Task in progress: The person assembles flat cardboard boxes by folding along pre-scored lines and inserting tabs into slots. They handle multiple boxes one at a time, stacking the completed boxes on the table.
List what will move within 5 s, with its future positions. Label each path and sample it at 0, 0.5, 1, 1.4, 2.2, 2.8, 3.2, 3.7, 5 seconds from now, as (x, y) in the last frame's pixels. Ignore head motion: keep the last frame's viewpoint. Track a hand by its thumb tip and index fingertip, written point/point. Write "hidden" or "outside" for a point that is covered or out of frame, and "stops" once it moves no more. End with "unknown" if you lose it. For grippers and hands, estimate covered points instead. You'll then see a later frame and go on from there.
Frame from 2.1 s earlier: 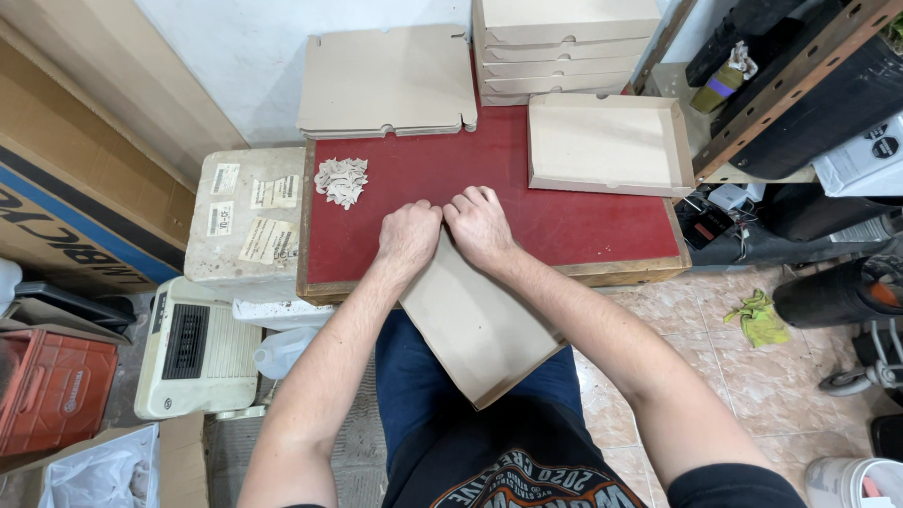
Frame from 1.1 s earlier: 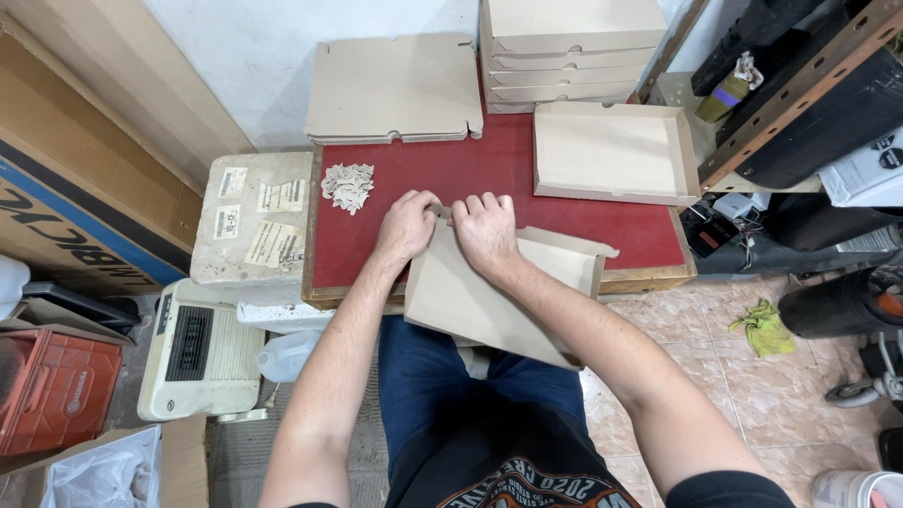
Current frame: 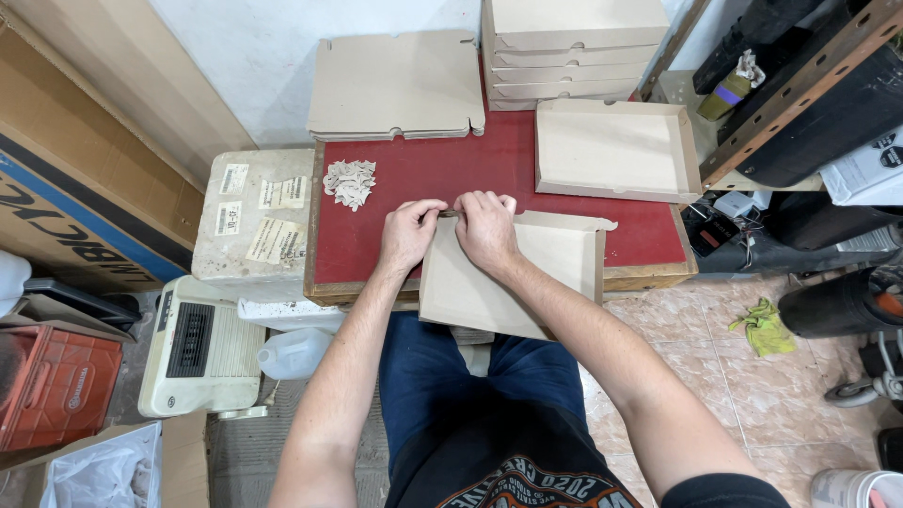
cardboard box lid: (511, 274) (511, 274) (511, 272) (490, 269) (462, 304) (472, 304) (470, 305) (471, 306) (471, 313)
left hand: (433, 211)/(445, 203) (433, 210)/(442, 205) (441, 214)/(444, 215) (420, 223)/(416, 222) (456, 232)/(447, 231) (444, 224)/(430, 224) (439, 202)/(446, 188) (444, 203)/(455, 193) (455, 216)/(456, 215)
right hand: (463, 216)/(459, 212) (466, 219)/(459, 211) (467, 222)/(466, 219) (501, 211)/(504, 213) (466, 226)/(473, 224) (465, 210)/(468, 208) (470, 209)/(467, 209) (471, 210)/(469, 207) (469, 217)/(472, 220)

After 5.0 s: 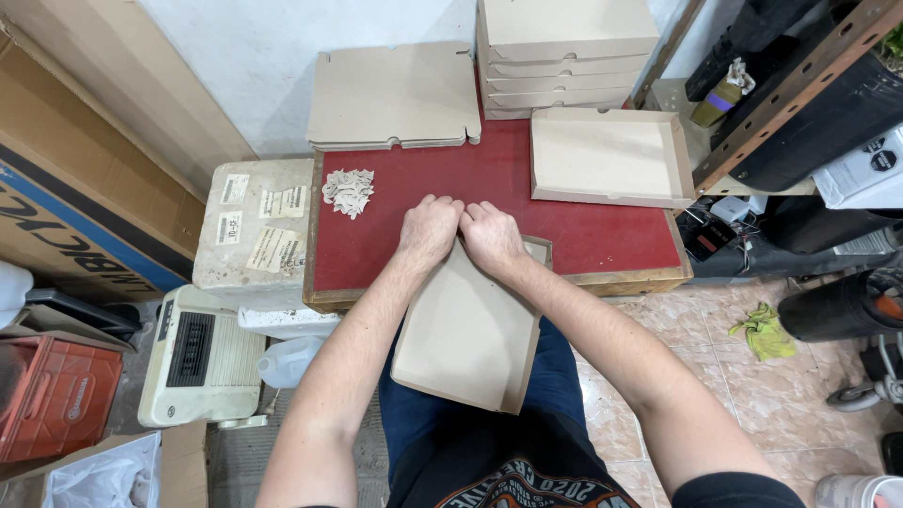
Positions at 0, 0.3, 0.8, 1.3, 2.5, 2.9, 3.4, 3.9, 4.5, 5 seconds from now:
cardboard box lid: (470, 320) (472, 319) (480, 272) (443, 238) (434, 94) (465, 110) (519, 130) (516, 148) (514, 174) (503, 178)
cardboard box base tray: (610, 158) (610, 158) (610, 158) (610, 158) (507, 211) (516, 218) stops
left hand: (453, 225)/(454, 224) (447, 231)/(441, 220) (433, 279)/(422, 238) (361, 225)/(371, 222) (336, 171)/(350, 114) (359, 165)/(389, 115) (409, 152)/(451, 122) (417, 166)/(457, 138) (450, 212)/(461, 183) (449, 230)/(413, 192)
right hand: (468, 226)/(470, 228) (472, 227)/(475, 228) (511, 182)/(511, 180) (562, 176)/(569, 152) (448, 269)/(438, 263) (613, 116)/(628, 77) (620, 96)/(607, 90) (609, 120)/(598, 113) (599, 175)/(592, 146) (571, 208)/(592, 185)

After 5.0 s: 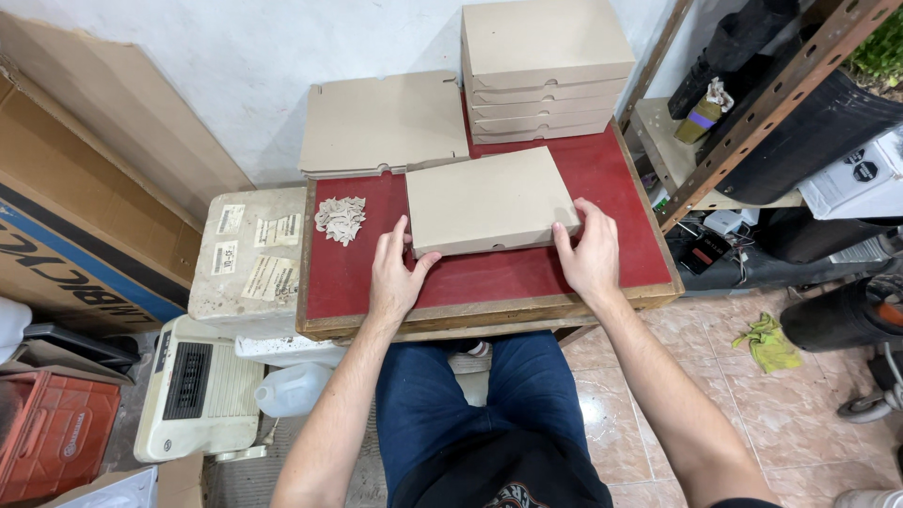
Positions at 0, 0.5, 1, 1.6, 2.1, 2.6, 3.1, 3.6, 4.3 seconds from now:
left hand: (438, 253)/(402, 217) (429, 250)/(410, 234) (428, 237)/(414, 223) (432, 248)/(425, 238) (424, 249)/(428, 240) (419, 224)/(425, 213) (425, 250)/(433, 242) (406, 253)/(408, 245) (559, 234)/(568, 208)
right hand: (558, 227)/(577, 204) (440, 282)/(437, 266) (428, 280)/(425, 252) (432, 282)/(428, 261) (432, 282)/(428, 262) (432, 282)/(433, 271) (432, 282)/(432, 272) (443, 284)/(438, 273) (592, 248)/(600, 246)

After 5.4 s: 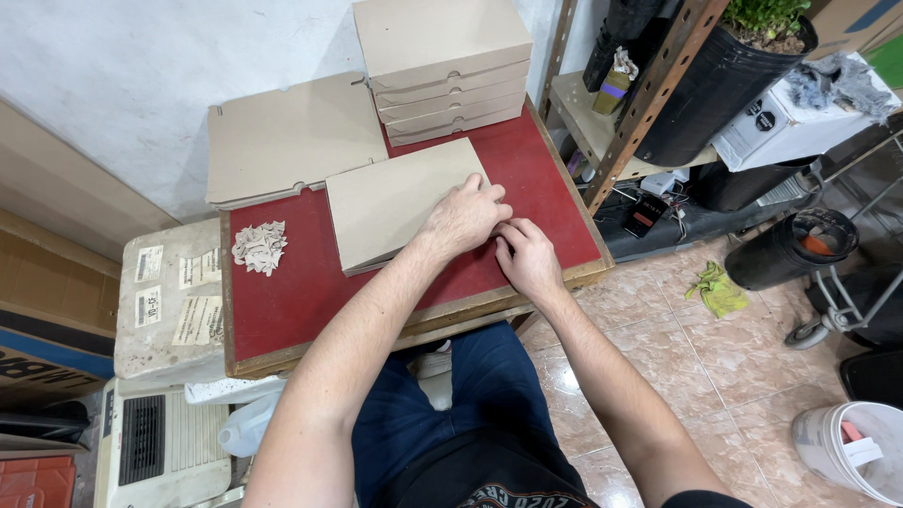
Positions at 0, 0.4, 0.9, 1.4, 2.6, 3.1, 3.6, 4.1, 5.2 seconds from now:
cardboard box lid: (409, 203) (405, 204) (401, 203) (404, 204) (395, 222) (393, 213) (392, 225) (387, 225) (403, 242)
left hand: (494, 223)/(497, 220) (494, 219)/(497, 223) (497, 220)/(490, 227) (515, 227)/(505, 227) (481, 236)/(490, 230) (483, 243)/(488, 235) (482, 246)/(495, 217) (492, 263)/(491, 214) (486, 228)/(480, 199)
right hand: (499, 238)/(494, 228) (503, 241)/(495, 232) (504, 244)/(498, 239) (507, 248)/(506, 241) (506, 246)/(493, 236) (503, 248)/(492, 241) (502, 246)/(486, 238) (511, 235)/(503, 227) (503, 227)/(486, 196)

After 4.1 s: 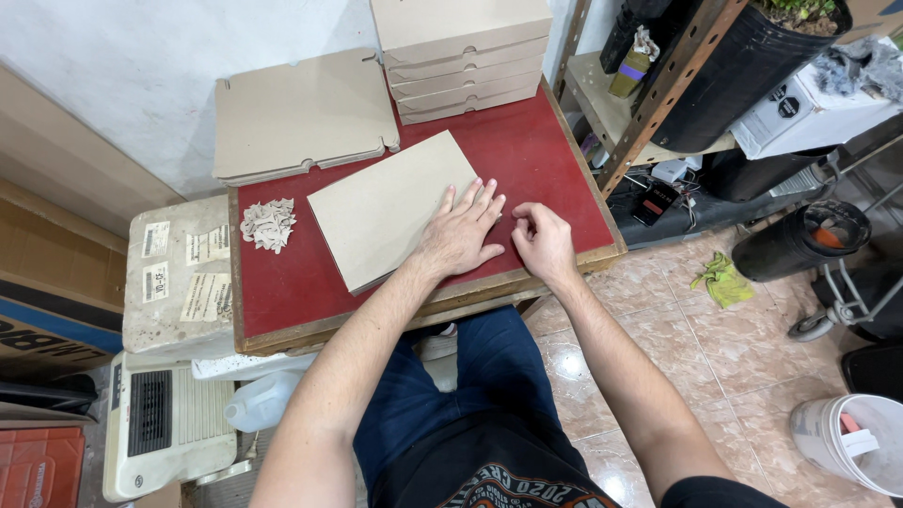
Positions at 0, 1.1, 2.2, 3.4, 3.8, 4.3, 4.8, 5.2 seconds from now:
cardboard box lid: (397, 207) (412, 225) (416, 212) (416, 217) (410, 150) (413, 158) (409, 158) (420, 190)
cardboard box base tray: hidden hidden hidden hidden (416, 198) (417, 196) (414, 197) (421, 221)
left hand: (502, 249)/(503, 198) (497, 212)/(492, 183) (404, 218)/(388, 190) (380, 214)/(333, 197) (349, 161)/(309, 143) (323, 162)/(330, 181) (321, 164)/(329, 180) (352, 189)/(336, 195)
right hand: (522, 221)/(515, 212) (514, 212)/(498, 179) (420, 201)/(419, 172) (445, 195)/(466, 164) (506, 120)/(506, 110) (508, 114)/(491, 134) (504, 115)/(488, 131) (484, 146)/(497, 148)

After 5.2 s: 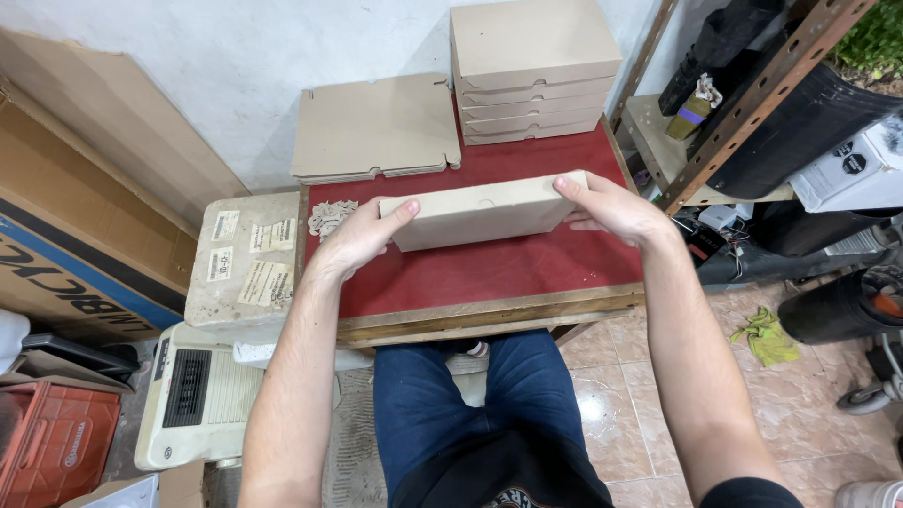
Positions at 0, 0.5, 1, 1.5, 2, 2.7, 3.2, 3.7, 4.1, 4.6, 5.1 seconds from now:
cardboard box lid: (484, 206) (488, 220) (490, 230) (496, 223) (499, 208) (506, 156) (522, 74) (528, 23) stops
left hand: (425, 198)/(404, 202) (450, 272)/(399, 227) (447, 280)/(410, 250) (453, 273)/(412, 246) (458, 257)/(415, 230) (457, 194)/(429, 180) (456, 132)/(439, 137) (457, 120)/(443, 122) (459, 140)/(446, 134) (453, 141)/(445, 145) (461, 169)/(450, 184)
right hand: (553, 170)/(560, 175) (534, 267)/(569, 210) (534, 276)/(563, 233) (543, 270)/(568, 230) (550, 249)/(567, 205) (554, 184)/(579, 164) (579, 121)/(598, 129) (585, 108)/(603, 105) (582, 121)/(599, 107) (583, 127)/(589, 129) (501, 162)/(514, 170)

